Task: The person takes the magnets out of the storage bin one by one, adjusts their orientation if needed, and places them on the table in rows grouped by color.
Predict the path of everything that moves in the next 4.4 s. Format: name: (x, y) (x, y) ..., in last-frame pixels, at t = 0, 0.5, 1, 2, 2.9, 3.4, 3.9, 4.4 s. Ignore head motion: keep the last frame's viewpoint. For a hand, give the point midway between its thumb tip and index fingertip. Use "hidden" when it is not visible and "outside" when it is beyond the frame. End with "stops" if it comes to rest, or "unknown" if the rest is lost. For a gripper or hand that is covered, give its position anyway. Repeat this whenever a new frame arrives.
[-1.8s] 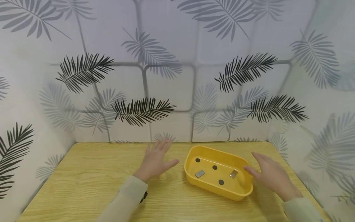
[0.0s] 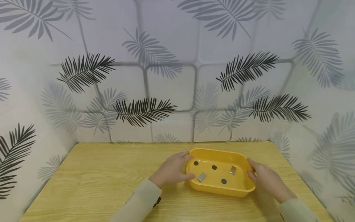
left hand: (194, 162) (196, 165) (198, 165) (205, 168) (204, 173) (206, 174) stops

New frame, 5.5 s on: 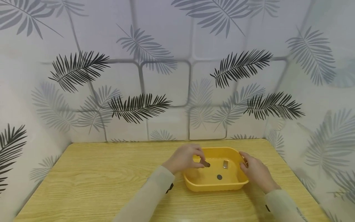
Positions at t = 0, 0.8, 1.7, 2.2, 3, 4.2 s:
silver rectangular magnet: (204, 162) (175, 155) (150, 162) (144, 168) (139, 169) (138, 170)
left hand: (203, 161) (177, 153) (154, 159) (149, 164) (142, 166) (156, 154)

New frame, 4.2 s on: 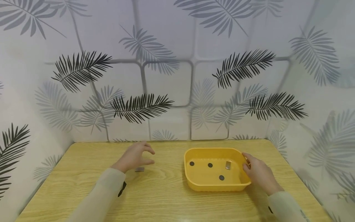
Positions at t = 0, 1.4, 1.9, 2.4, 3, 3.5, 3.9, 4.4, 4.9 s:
left hand: (157, 154) (203, 158) (216, 161) (224, 164) (227, 165) (228, 167) (227, 166) (220, 166) (220, 167)

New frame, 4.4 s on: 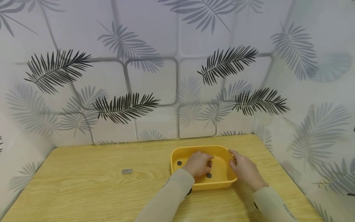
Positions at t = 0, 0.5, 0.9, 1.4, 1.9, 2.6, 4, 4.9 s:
silver rectangular magnet: (210, 163) (210, 164) (209, 164) (209, 166) (208, 167) (206, 166) (170, 148) (151, 163)
left hand: (208, 163) (208, 164) (209, 161) (209, 162) (210, 163) (207, 164) (173, 146) (156, 159)

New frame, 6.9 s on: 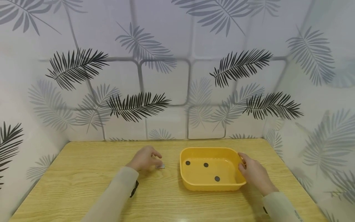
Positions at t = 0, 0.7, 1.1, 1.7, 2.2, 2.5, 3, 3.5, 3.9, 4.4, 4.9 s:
left hand: (165, 157) (165, 164) (166, 161) (176, 152) (187, 153) (196, 157) (209, 165) (216, 172) (217, 174) stops

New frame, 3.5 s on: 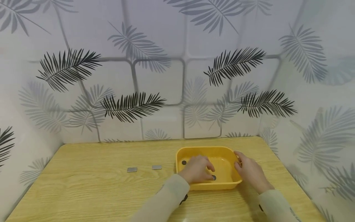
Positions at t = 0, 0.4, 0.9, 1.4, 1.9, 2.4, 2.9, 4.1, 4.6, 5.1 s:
black round magnet: (214, 178) (214, 178) (214, 177) (214, 178) (215, 169) (210, 164) (202, 162) (171, 159) (151, 165) (133, 172)
left hand: (212, 171) (213, 173) (213, 173) (214, 174) (214, 166) (210, 162) (202, 159) (173, 156) (154, 162) (139, 169)

